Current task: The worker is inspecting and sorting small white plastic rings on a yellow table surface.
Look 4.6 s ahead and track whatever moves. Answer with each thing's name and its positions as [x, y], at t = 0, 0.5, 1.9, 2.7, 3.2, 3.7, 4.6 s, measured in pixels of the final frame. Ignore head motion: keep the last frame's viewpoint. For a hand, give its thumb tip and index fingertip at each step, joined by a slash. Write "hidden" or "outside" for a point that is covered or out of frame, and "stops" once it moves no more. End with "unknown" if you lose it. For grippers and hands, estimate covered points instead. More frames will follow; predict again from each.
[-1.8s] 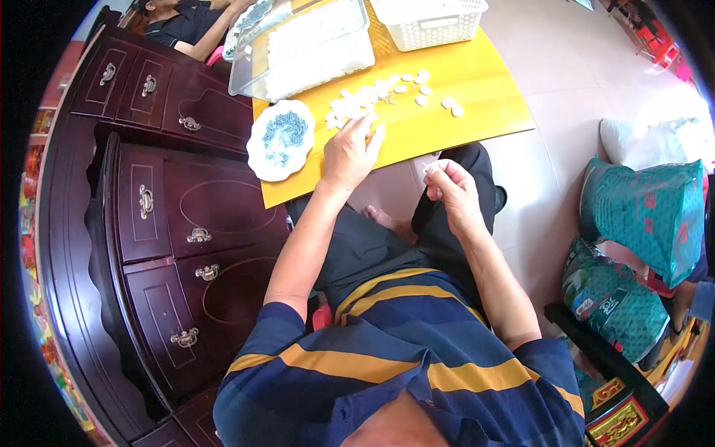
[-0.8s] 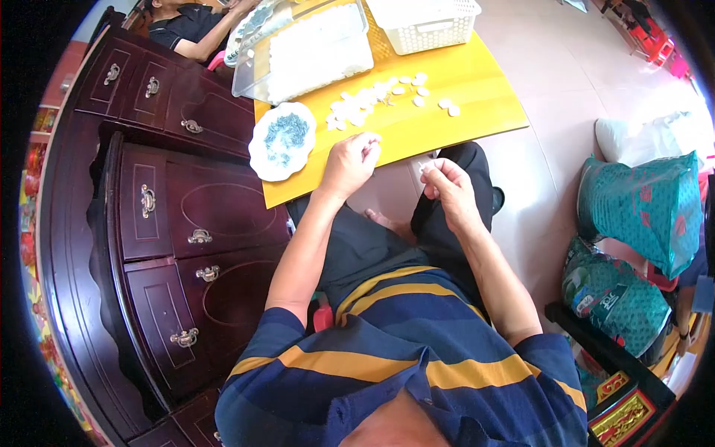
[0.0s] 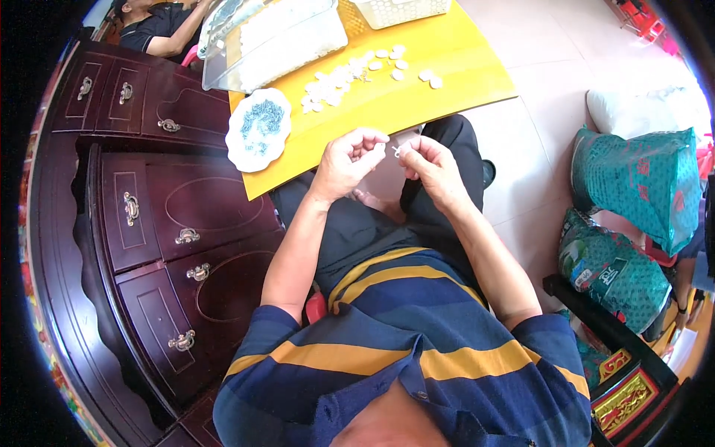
small white plastic ring: [380, 146] [376, 146] [385, 150] [388, 157] [390, 156] stops
left hand: [382, 153]/[385, 142] [378, 149]/[381, 141] [383, 159]/[388, 143] [389, 163]/[394, 149] [389, 162]/[393, 148] [395, 171]/[397, 147] [396, 164]/[398, 148]

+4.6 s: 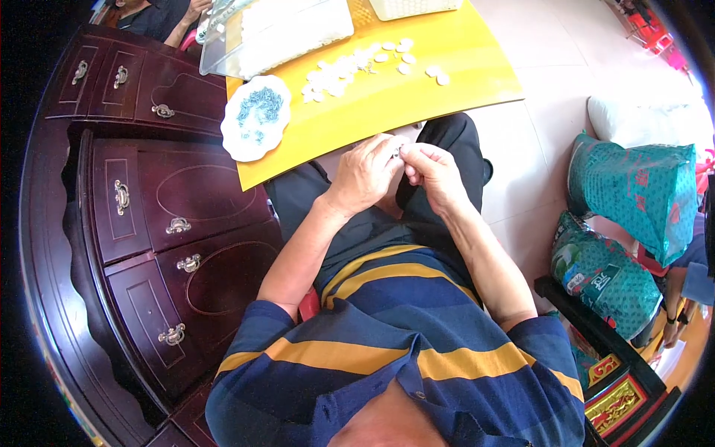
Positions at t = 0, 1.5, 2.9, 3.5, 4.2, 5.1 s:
small white plastic ring: [397, 150] hidden [400, 146] [459, 80] hidden [442, 78]
white plastic piece with metal pin: [399, 152] hidden [402, 147] [459, 80] hidden [442, 78]
left hand: [398, 159]/[400, 142] [395, 156]/[397, 143] [401, 156]/[403, 127] [404, 88]/[400, 64] [399, 128]/[388, 100] [345, 158]/[342, 158]
right hand: [405, 150]/[399, 155] [404, 152]/[404, 162] [412, 142]/[408, 152] [462, 77]/[472, 84] [421, 81]/[424, 76] [351, 95]/[359, 92]

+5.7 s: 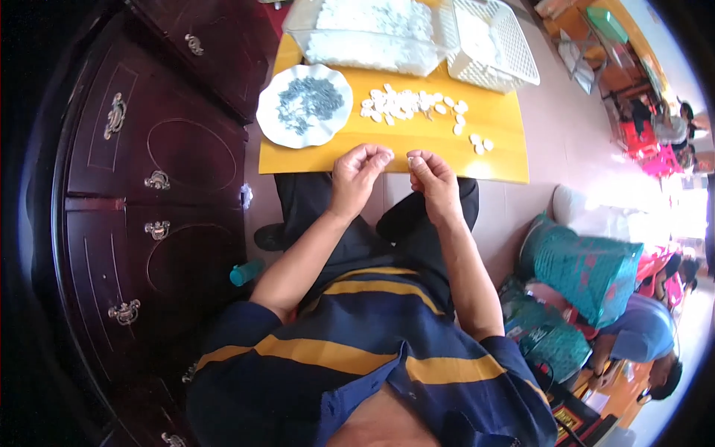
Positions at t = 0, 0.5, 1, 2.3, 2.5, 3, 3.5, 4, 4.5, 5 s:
small metal pin: [390, 154] [425, 183] [437, 185] [443, 182] stops
small white plastic ring: [412, 159] [423, 183] [431, 185] stops
small white plastic ring: hidden hidden hidden hidden [371, 133] [367, 134] [416, 165] [425, 176] [417, 174] [427, 181]
left hand: [385, 156]/[388, 156] [417, 178]/[418, 179] [424, 182]/[425, 183] [365, 133]/[370, 114] [372, 142]/[373, 127] [376, 138]/[369, 135] [415, 167]/[410, 164] [419, 176]/[420, 171] [417, 175]/[419, 168] [422, 185]/[429, 176]
right hand: [414, 157]/[411, 156] [428, 183]/[424, 179] [433, 186]/[431, 183] [440, 183]/[438, 180] stops

